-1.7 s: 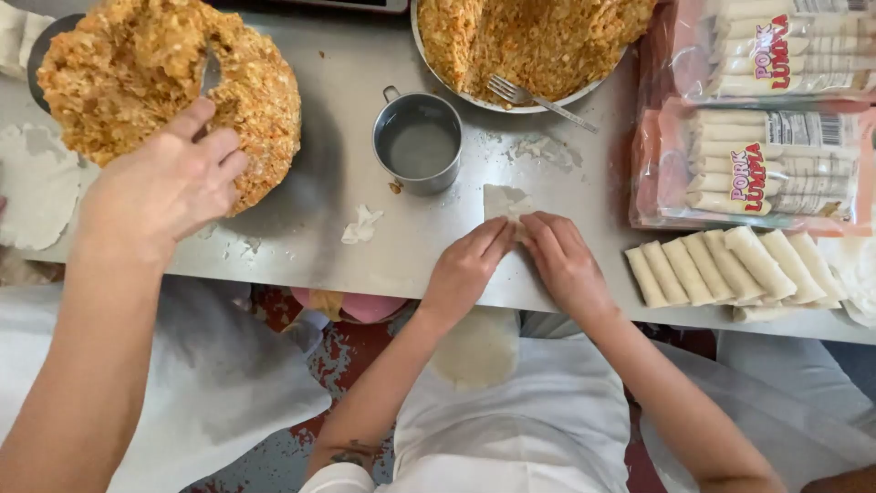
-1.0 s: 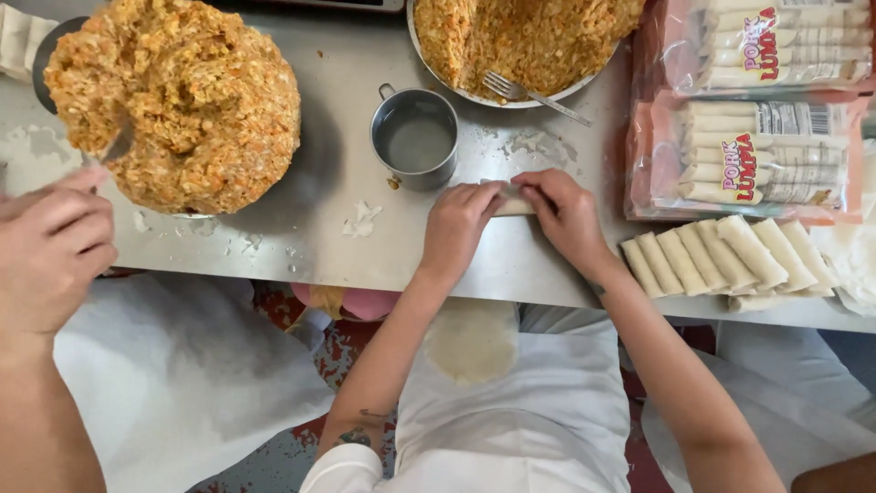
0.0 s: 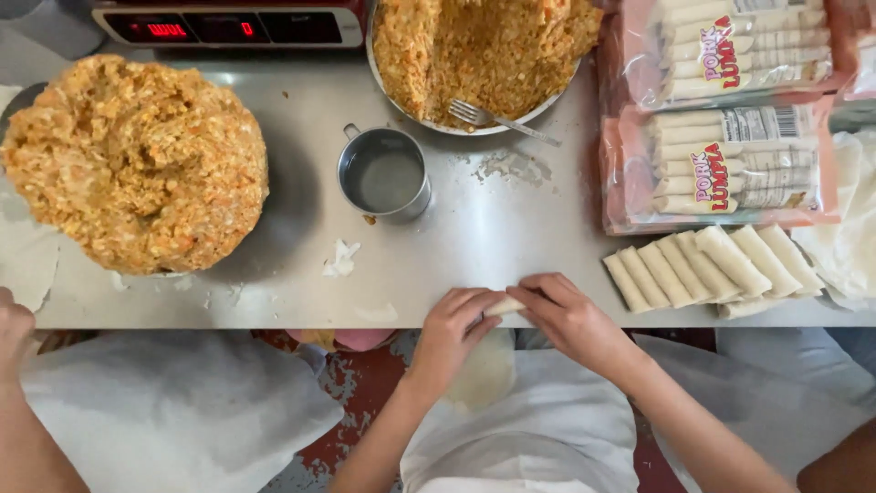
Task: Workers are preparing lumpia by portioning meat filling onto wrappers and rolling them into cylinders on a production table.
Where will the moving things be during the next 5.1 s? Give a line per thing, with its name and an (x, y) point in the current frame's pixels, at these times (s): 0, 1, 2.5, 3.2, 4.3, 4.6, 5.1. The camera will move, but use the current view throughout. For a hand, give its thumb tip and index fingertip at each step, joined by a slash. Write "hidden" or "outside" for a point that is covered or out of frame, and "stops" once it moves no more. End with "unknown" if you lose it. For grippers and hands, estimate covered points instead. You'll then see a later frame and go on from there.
rolled lumpia: (505, 305) (770, 251) stops
stack of round wrappers: (480, 373) (480, 373) (464, 356) (464, 359) (432, 369) (445, 363) (446, 360)
left hand: (503, 319)/(504, 296) (505, 344)/(513, 313) (491, 340)/(469, 338) (416, 326)/(412, 319) (427, 347)/(411, 340) (401, 336)/(401, 333) (367, 338)/(365, 338)
right hand: (523, 307)/(512, 296) (757, 268)/(779, 234) (477, 331)/(484, 326) (493, 323)/(491, 320) (459, 360)/(458, 341) (494, 341)/(490, 330) (495, 342)/(497, 345)

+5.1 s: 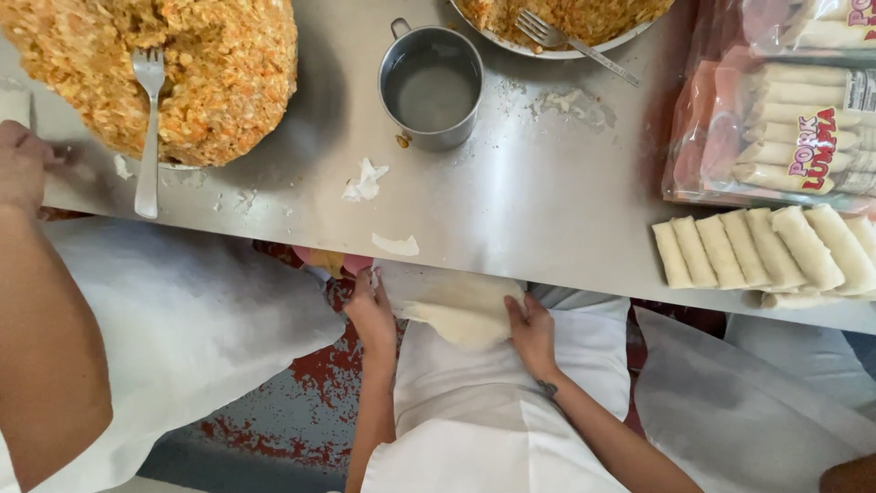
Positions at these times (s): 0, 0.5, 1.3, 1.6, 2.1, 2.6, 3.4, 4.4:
lumpia wrapper / roll: (415, 290) (391, 289) (429, 303) (420, 315) (383, 323) (386, 305) (507, 301) (528, 215)
stack of round wrappers: (468, 310) (474, 310) (481, 345) stops
left hand: (377, 274)/(375, 274) (352, 279)/(347, 284) (418, 308)/(404, 314) (399, 309)/(388, 324) (357, 311)/(345, 339) (383, 312)/(376, 288) (523, 284)/(510, 280) (543, 272)/(532, 206)
right hand: (507, 299)/(506, 301) (517, 299)/(521, 296) (468, 318)/(460, 295) (468, 317)/(459, 294) (469, 313)/(461, 295) (431, 378)/(436, 325) (490, 337)/(527, 231) (557, 222)/(556, 178)

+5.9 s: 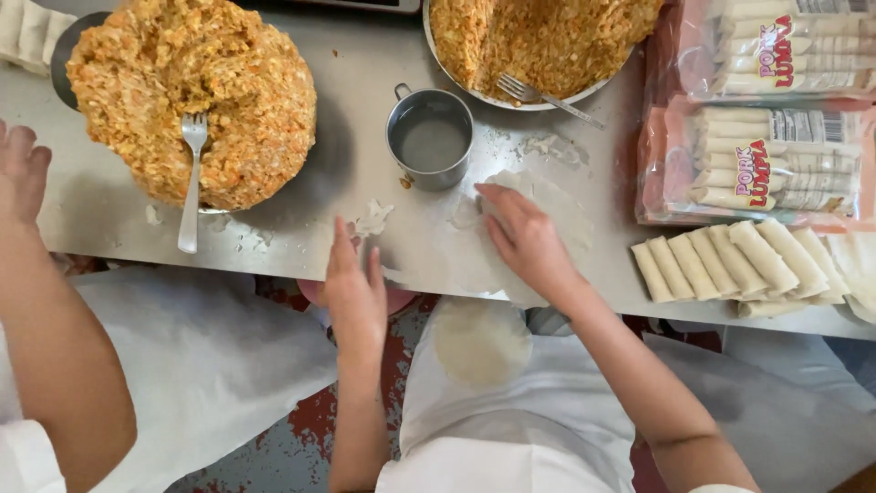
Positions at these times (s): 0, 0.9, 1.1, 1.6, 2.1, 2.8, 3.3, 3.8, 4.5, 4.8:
left hand: (371, 248)/(339, 218) (471, 228)/(471, 208) (463, 222)/(468, 213) (462, 238)/(468, 218) (479, 276)/(487, 262) (498, 256)/(481, 222) (527, 239)/(524, 198) (525, 237)/(517, 201) (525, 234)/(513, 195) (526, 234)/(514, 194)
right hand: (490, 218)/(478, 192) (515, 198)/(491, 183) (515, 209)/(488, 182) (519, 215)/(494, 178) (473, 204)/(481, 198) (504, 171)/(484, 140) (546, 198)/(532, 154) (554, 119)/(584, 109) (556, 110)/(548, 118) (562, 108)/(551, 96)

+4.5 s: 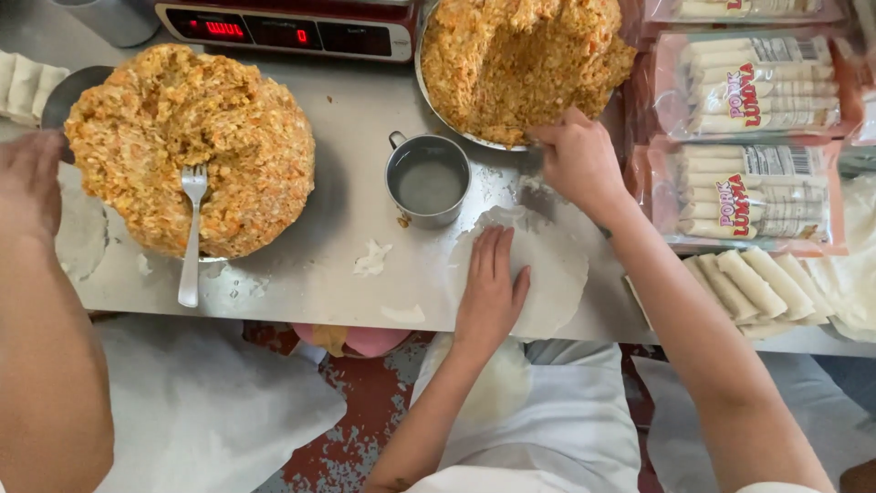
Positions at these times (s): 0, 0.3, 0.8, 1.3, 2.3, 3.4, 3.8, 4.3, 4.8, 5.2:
lumpia wrapper / roll: (526, 273) (526, 273) (526, 273) (526, 273) (522, 265) (524, 280) (519, 280) (525, 258) (520, 259) (518, 252)
metal fork: (531, 137) (537, 134) (549, 298) (553, 297) (550, 139) stops
portion of meat filling: hidden (511, 129) (526, 300) (520, 297) (521, 274) (523, 281) (520, 282) hidden hidden hidden
left hand: (525, 266)/(511, 229) (526, 265)/(512, 228) (528, 329)/(500, 259) (528, 332)/(499, 260) (512, 242)/(520, 221) (500, 281)/(507, 273) (475, 290)/(455, 292) (526, 294)/(522, 284) (518, 293)/(517, 264) (508, 265)/(510, 248)
right hand: (545, 146)/(538, 153) (552, 144)/(540, 133) (560, 312)/(559, 303) (563, 303)/(564, 300) (552, 186)/(538, 154) (546, 272)/(547, 279) (562, 278)/(586, 289) (549, 282)/(576, 256) (517, 289)/(522, 266) (539, 258)/(536, 251)

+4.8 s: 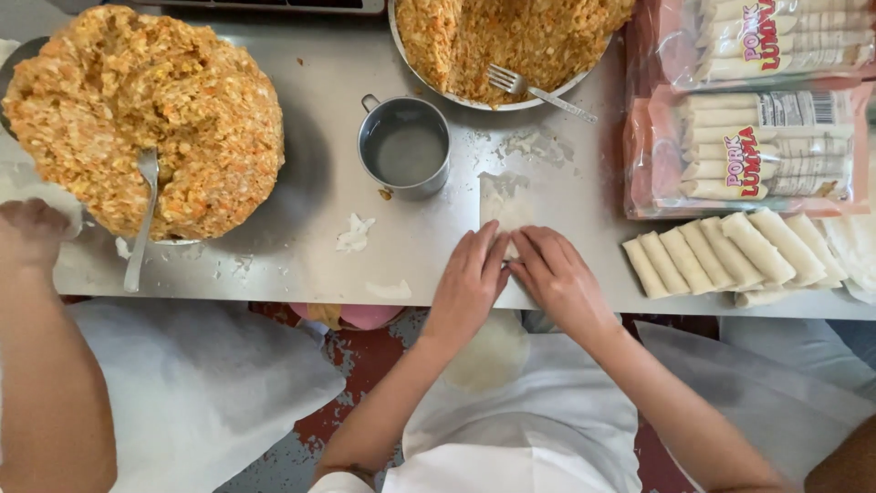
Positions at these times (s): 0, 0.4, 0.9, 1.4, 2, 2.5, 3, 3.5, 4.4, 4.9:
lumpia wrapper / roll: (511, 227) (509, 220) (506, 203) (505, 185) (523, 269) (525, 294) (779, 241) stops
left hand: (510, 263)/(506, 233) (499, 234)/(500, 216) (492, 206)/(495, 192) (488, 188)/(490, 176) (509, 273)/(511, 259) (515, 300)/(519, 264) (521, 388)/(520, 351) (505, 380)/(491, 344) (495, 304)/(487, 300) (298, 336)/(289, 344)
right hand: (507, 259)/(511, 235) (530, 226)/(527, 219) (522, 195)/(517, 182) (527, 178)/(517, 174) (537, 266)/(528, 244) (536, 317)/(518, 297) (758, 299)/(824, 288) (496, 322)/(505, 332) (506, 314)/(512, 306) (509, 318)/(523, 332)

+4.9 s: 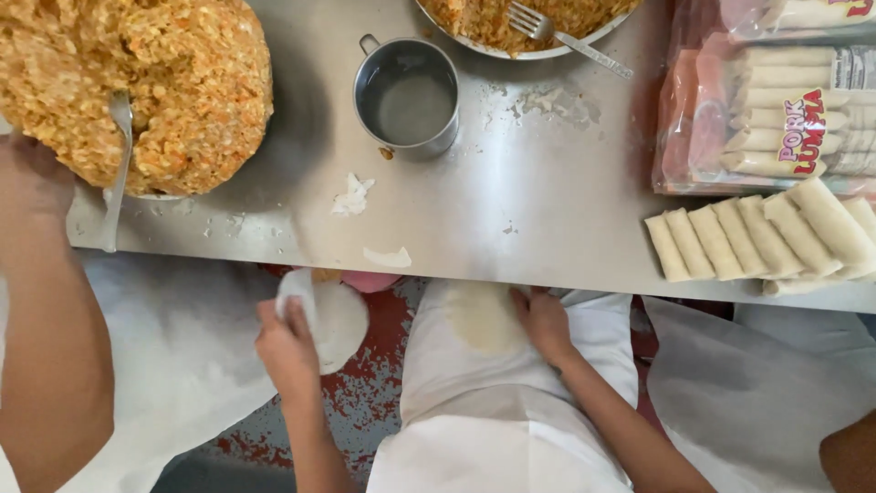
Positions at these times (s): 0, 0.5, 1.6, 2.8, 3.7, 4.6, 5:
thin round lumpia wrapper: (326, 319) (529, 257) (515, 233) stops
metal fork: (567, 40) (567, 40) (567, 40) (567, 40) (535, 3) (553, 266) (516, 265)
left hand: (295, 301)/(286, 308) (473, 256)/(464, 250) (506, 294)/(520, 275) (540, 260)/(488, 175) (531, 256)/(490, 190) (462, 269)/(490, 240) (458, 267)/(485, 234)
right hand: (514, 290)/(527, 305) (575, 233)/(585, 214) (381, 158)/(394, 111) (550, 209)/(552, 158) (574, 11)/(559, 19) (574, 270)/(574, 262) (540, 265)/(536, 265)

